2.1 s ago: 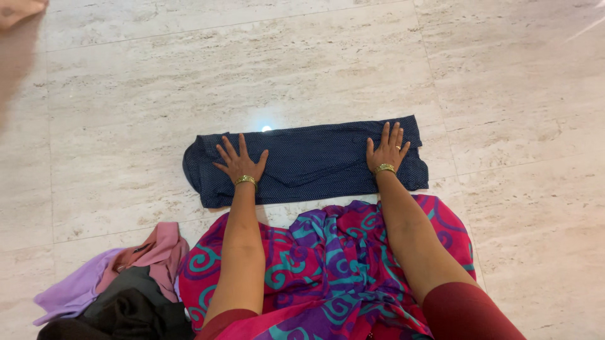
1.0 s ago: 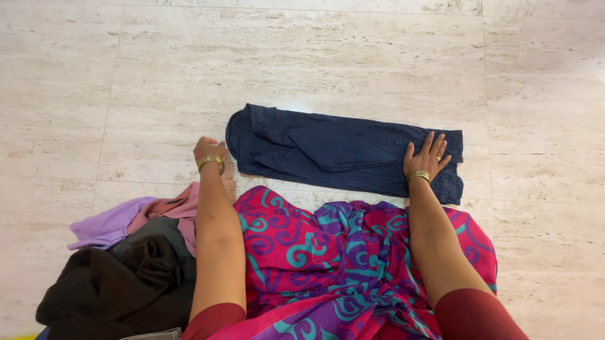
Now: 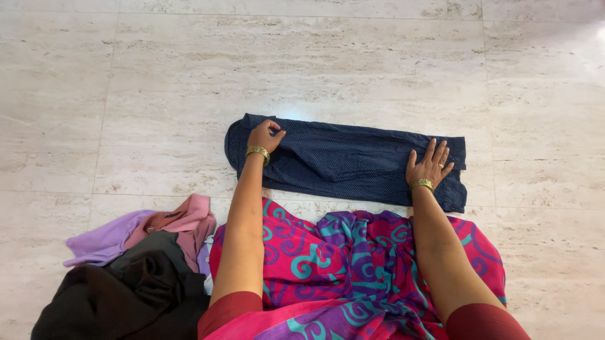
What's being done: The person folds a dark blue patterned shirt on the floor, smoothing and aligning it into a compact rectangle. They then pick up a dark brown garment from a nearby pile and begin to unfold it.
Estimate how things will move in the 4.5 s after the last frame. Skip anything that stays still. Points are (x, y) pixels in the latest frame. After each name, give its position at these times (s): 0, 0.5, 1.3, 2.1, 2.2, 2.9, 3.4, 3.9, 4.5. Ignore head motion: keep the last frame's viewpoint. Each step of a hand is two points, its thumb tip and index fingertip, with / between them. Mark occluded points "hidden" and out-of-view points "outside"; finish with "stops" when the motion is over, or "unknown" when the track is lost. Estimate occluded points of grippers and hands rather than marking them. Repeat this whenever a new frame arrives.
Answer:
dark blue patterned shirt: (346, 162) (348, 161) (345, 162) (345, 162) (345, 162) (347, 158) (339, 148) (342, 139) (316, 121)
left hand: (285, 132)/(277, 131) (279, 128)/(270, 124) (346, 146)/(345, 140) (313, 155)/(289, 141) (313, 154)/(289, 139) (290, 149)/(271, 132) (290, 146)/(257, 155) (293, 134)/(272, 132) (337, 156)/(332, 145)
right hand: (414, 152)/(435, 140) (415, 150)/(437, 139) (411, 152)/(432, 141) (408, 154)/(428, 142) (408, 154)/(429, 142) (414, 161)/(430, 142) (424, 163)/(456, 148) (420, 167)/(458, 147) (388, 168)/(412, 151)

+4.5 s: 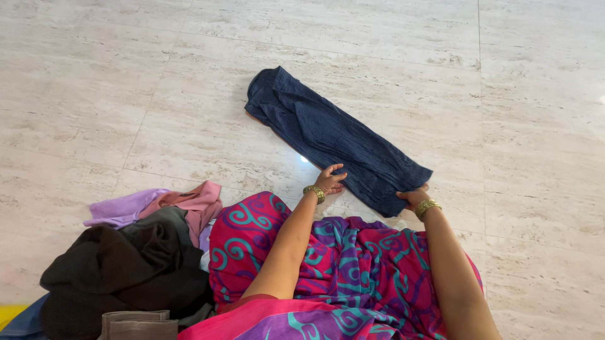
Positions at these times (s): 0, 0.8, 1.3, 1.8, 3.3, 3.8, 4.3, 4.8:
dark blue patterned shirt: (333, 139) (318, 135) (319, 135) (319, 133) (328, 135) (327, 136) (333, 142) (334, 137)
left hand: (348, 173)/(344, 164) (339, 174)/(322, 160) (336, 172)/(310, 172) (364, 191)/(360, 190) (375, 192)/(388, 204) (376, 192)/(388, 206) (369, 195)/(367, 209) (362, 196)/(356, 172)
right hand: (395, 191)/(420, 180) (390, 175)/(386, 163) (390, 176)/(402, 170) (383, 176)/(405, 163) (384, 182)/(409, 178) (377, 182)/(399, 169) (385, 188)/(411, 173) (390, 186)/(412, 174)

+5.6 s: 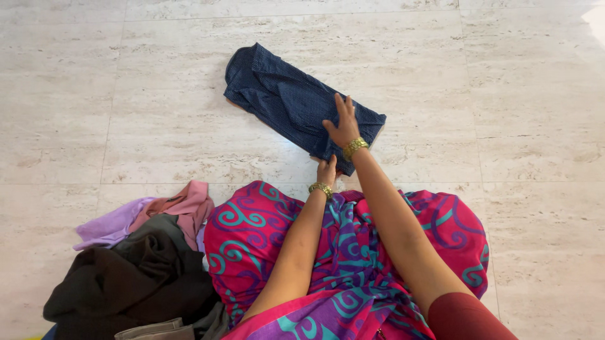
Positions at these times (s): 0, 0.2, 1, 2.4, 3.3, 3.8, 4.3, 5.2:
dark blue patterned shirt: (302, 107) (301, 109) (329, 116) (331, 113) (330, 116) (330, 116) (330, 116) (327, 127)
left hand: (337, 149)/(340, 152) (335, 150)/(337, 153) (301, 151)/(294, 139) (332, 166)/(315, 143) (331, 166)/(321, 145) (341, 187)/(318, 156) (349, 184)/(335, 156) (351, 186)/(339, 157)
right hand: (324, 124)/(337, 95) (374, 125)/(373, 105) (343, 172)/(336, 167) (347, 153)/(354, 151) (310, 181)/(303, 167) (327, 166)/(327, 146) (324, 147)/(323, 128) (349, 76)/(349, 78)

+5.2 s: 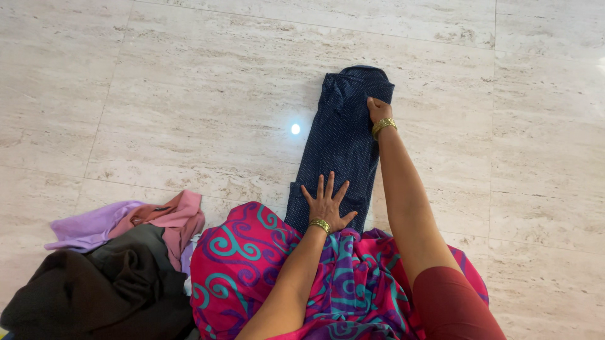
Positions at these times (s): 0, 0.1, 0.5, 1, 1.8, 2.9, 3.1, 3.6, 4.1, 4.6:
dark blue patterned shirt: (341, 151) (341, 153) (346, 151) (346, 151) (346, 151) (346, 151) (346, 151) (348, 139) (347, 143) (346, 149)
left hand: (356, 213)/(347, 181) (356, 214)/(347, 182) (355, 214)/(345, 184) (356, 215)/(348, 182) (362, 212)/(353, 179) (295, 189)/(320, 176) (293, 187)/(322, 172) (316, 174)/(316, 167) (323, 173)/(313, 170) (310, 177)/(301, 182)
right hand: (369, 95)/(369, 96) (376, 97)/(378, 95) (337, 185)/(331, 165) (346, 117)/(363, 96) (362, 151)/(360, 131) (372, 201)/(360, 185) (375, 200)/(363, 181) (378, 178)/(379, 182) (377, 173)/(377, 169) (373, 190)/(382, 183)

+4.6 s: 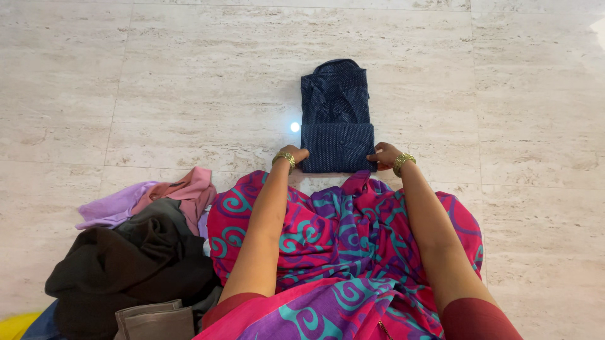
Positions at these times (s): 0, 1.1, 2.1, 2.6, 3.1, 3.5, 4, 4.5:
dark blue patterned shirt: (337, 118) (335, 122) (335, 122) (335, 119) (339, 125) (338, 126) (337, 134) (338, 136)
left hand: (306, 151)/(298, 157) (340, 159)/(331, 128) (293, 155)/(306, 130) (295, 145)/(308, 129) (306, 131)/(302, 143) (314, 138)/(302, 145) (311, 123)/(304, 126) (341, 145)/(331, 139)
right hand: (366, 157)/(374, 151) (338, 152)/(345, 130) (373, 153)/(365, 129) (370, 139)/(362, 128) (371, 130)/(378, 143) (371, 133)/(375, 141) (368, 129)/(371, 131) (352, 143)/(341, 133)

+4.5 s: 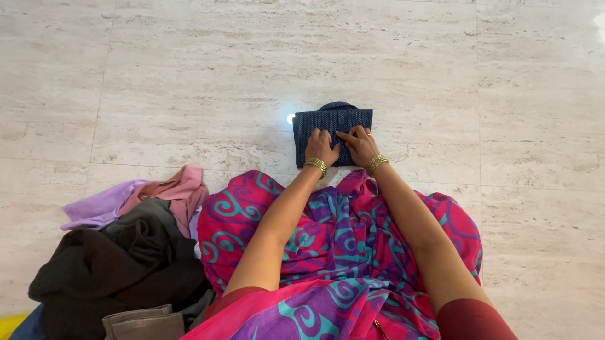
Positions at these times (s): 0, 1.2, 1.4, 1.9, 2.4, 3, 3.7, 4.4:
dark blue patterned shirt: (333, 136) (333, 136) (333, 136) (333, 136) (333, 136) (333, 136) (334, 146) (337, 115)
left hand: (339, 146)/(328, 140) (332, 144)/(322, 131) (333, 142)/(325, 136) (346, 145)/(332, 138) (341, 142)/(336, 143) (339, 152)/(334, 129) (319, 138)/(297, 115) (305, 147)/(307, 142)
right hand: (349, 144)/(339, 134) (337, 127)/(343, 123) (336, 123)/(339, 124) (353, 137)/(345, 134) (348, 141)/(343, 135) (327, 140)/(330, 120) (351, 140)/(363, 123) (369, 153)/(361, 144)

